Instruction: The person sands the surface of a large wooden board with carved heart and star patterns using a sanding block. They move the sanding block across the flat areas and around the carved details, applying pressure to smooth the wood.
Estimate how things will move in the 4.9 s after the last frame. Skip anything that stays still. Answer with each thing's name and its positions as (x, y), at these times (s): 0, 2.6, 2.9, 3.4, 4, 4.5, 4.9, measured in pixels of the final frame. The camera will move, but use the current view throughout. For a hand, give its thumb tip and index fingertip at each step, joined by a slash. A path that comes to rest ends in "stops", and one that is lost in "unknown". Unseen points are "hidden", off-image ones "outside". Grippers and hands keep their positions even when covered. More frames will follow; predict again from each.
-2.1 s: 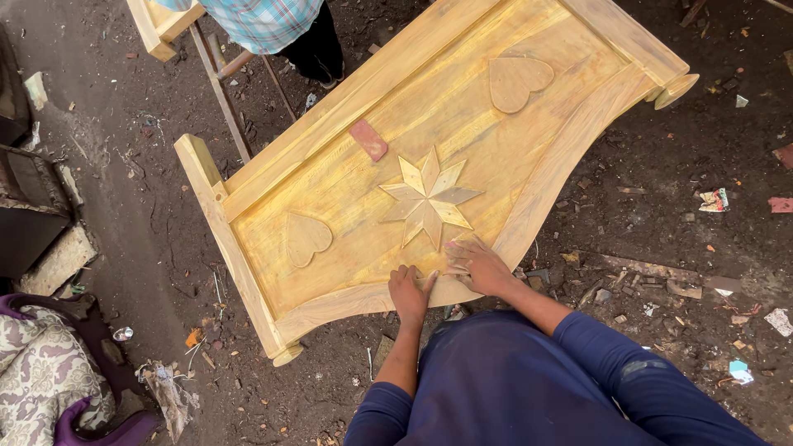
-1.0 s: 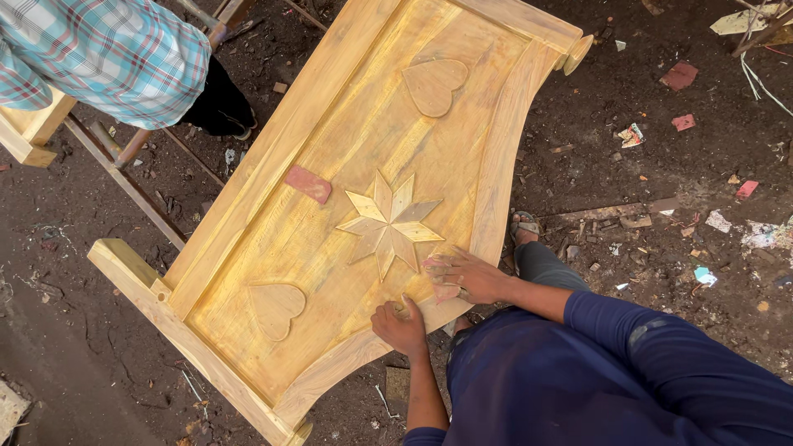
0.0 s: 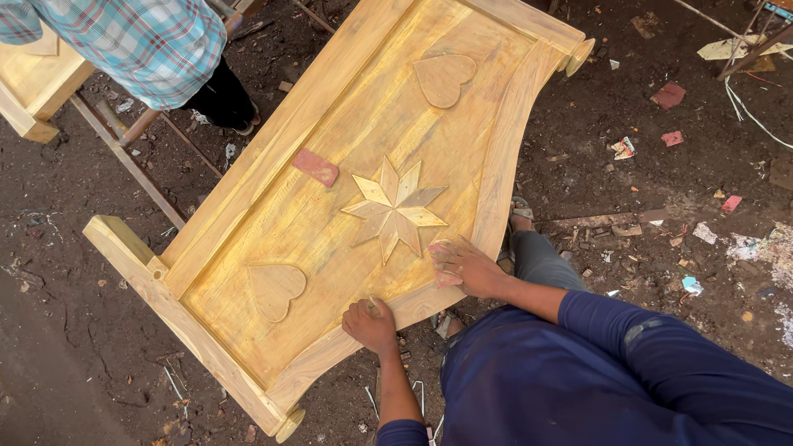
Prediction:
pink sanding block: (445, 263) hidden hidden (433, 178) (454, 139) (438, 152) (470, 134)

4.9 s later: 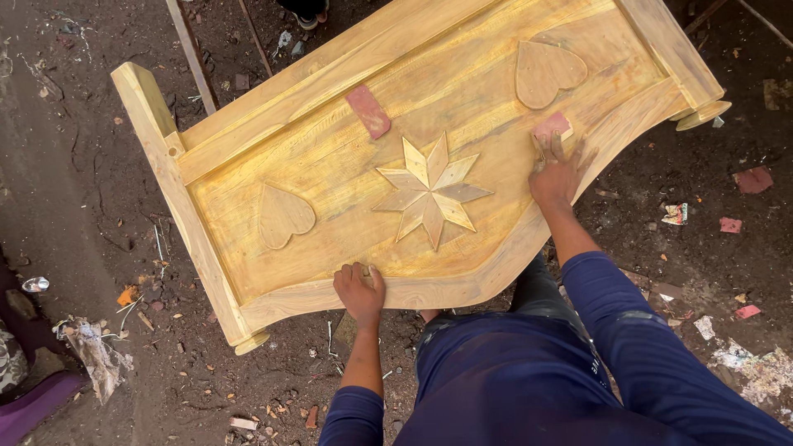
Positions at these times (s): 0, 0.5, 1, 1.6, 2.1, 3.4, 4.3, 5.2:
pink sanding block: (551, 130) (496, 159) (494, 162) (492, 173) stops
right hand: (530, 165)/(534, 138) (494, 184)/(492, 164) (492, 191)/(493, 171) (489, 204)/(488, 175) (477, 201)/(487, 175) (481, 205)/(487, 180) (477, 204)/(485, 176) (461, 196)/(485, 181)

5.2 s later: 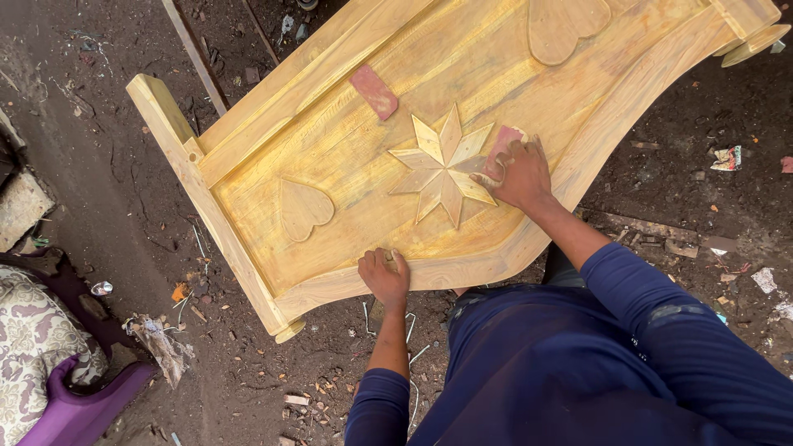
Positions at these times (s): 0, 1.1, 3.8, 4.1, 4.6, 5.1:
pink sanding block: (504, 150) (515, 150) (489, 142) (481, 141) (475, 80) hidden
left hand: (395, 250)/(387, 253) (391, 251)/(385, 258) (386, 279)/(361, 266) (399, 285)/(374, 263) (402, 284)/(383, 264) (399, 288)/(376, 275)
right hand: (476, 180)/(501, 161) (512, 188)/(516, 150) (469, 198)/(484, 150) (469, 195)/(478, 146) (459, 131)/(473, 83) (450, 103)/(473, 81)

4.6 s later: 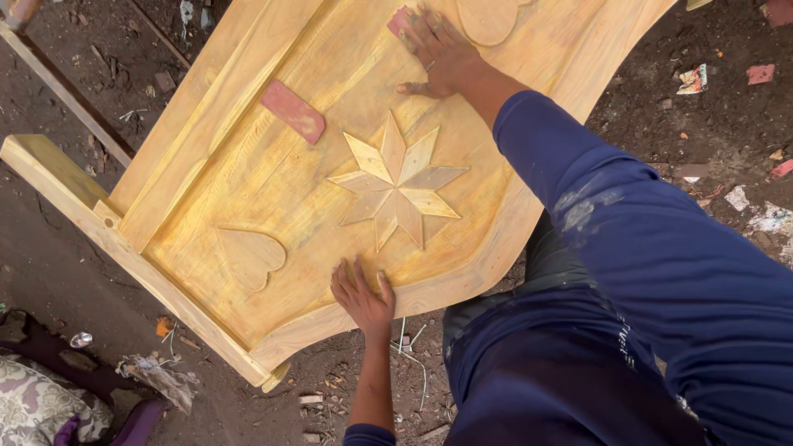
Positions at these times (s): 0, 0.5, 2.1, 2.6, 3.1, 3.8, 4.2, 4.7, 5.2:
pink sanding block: (403, 24) hidden (451, 138) (435, 141) (431, 149) (427, 149) (426, 153) stops
left hand: (379, 271)/(355, 256) (378, 275)/(352, 268) (388, 296)/(360, 293) unknown
right hand: (400, 90)/(403, 27) (382, 59)/(403, 23) (446, 205)/(449, 147) (432, 209)/(433, 151) (429, 218)/(428, 163) (425, 217)/(422, 162) (422, 218)/(422, 164) (425, 223)/(425, 166) (423, 226)/(420, 169)

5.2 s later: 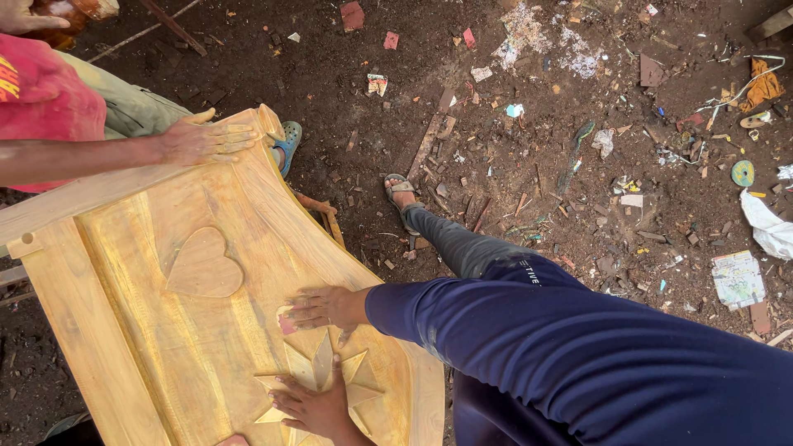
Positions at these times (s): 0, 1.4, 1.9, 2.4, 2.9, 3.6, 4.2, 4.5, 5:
pink sanding block: (286, 320) (280, 320) (281, 319) (281, 314) (279, 316) (277, 286) (266, 283) stops
left hand: (337, 358)/(277, 376) (328, 345)/(266, 381) (330, 348)/(270, 379) (333, 351)/(272, 374) (331, 341)/(274, 378) (304, 328)/(242, 361) (290, 325)/(232, 359) (293, 322)/(236, 356) (294, 319)/(239, 354)
right hand: (343, 347)/(294, 326) (335, 349)/(290, 327) (337, 346)/(291, 325) (338, 340)/(291, 320) (337, 342)/(291, 324) (326, 315)/(278, 290) (317, 308)/(268, 284) stops

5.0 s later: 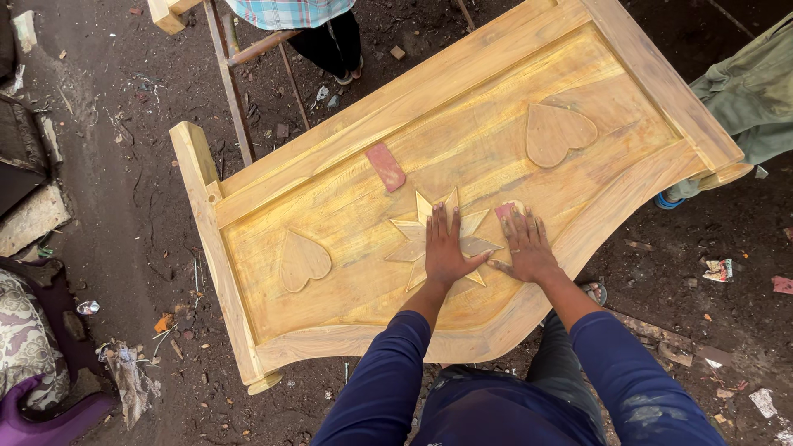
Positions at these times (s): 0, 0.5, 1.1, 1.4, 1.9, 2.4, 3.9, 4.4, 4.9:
pink sanding block: (509, 214) (511, 213) (509, 213) (510, 214) (510, 214) (510, 214) hidden (524, 263) (521, 266)
right hand: (491, 265)/(507, 216) (491, 264)/(508, 216) (490, 264)/(508, 216) (490, 264)/(507, 216) (490, 264)/(507, 216) (489, 264)/(508, 216) (535, 270)/(534, 240) (514, 301)/(517, 273) (522, 313)/(517, 273)

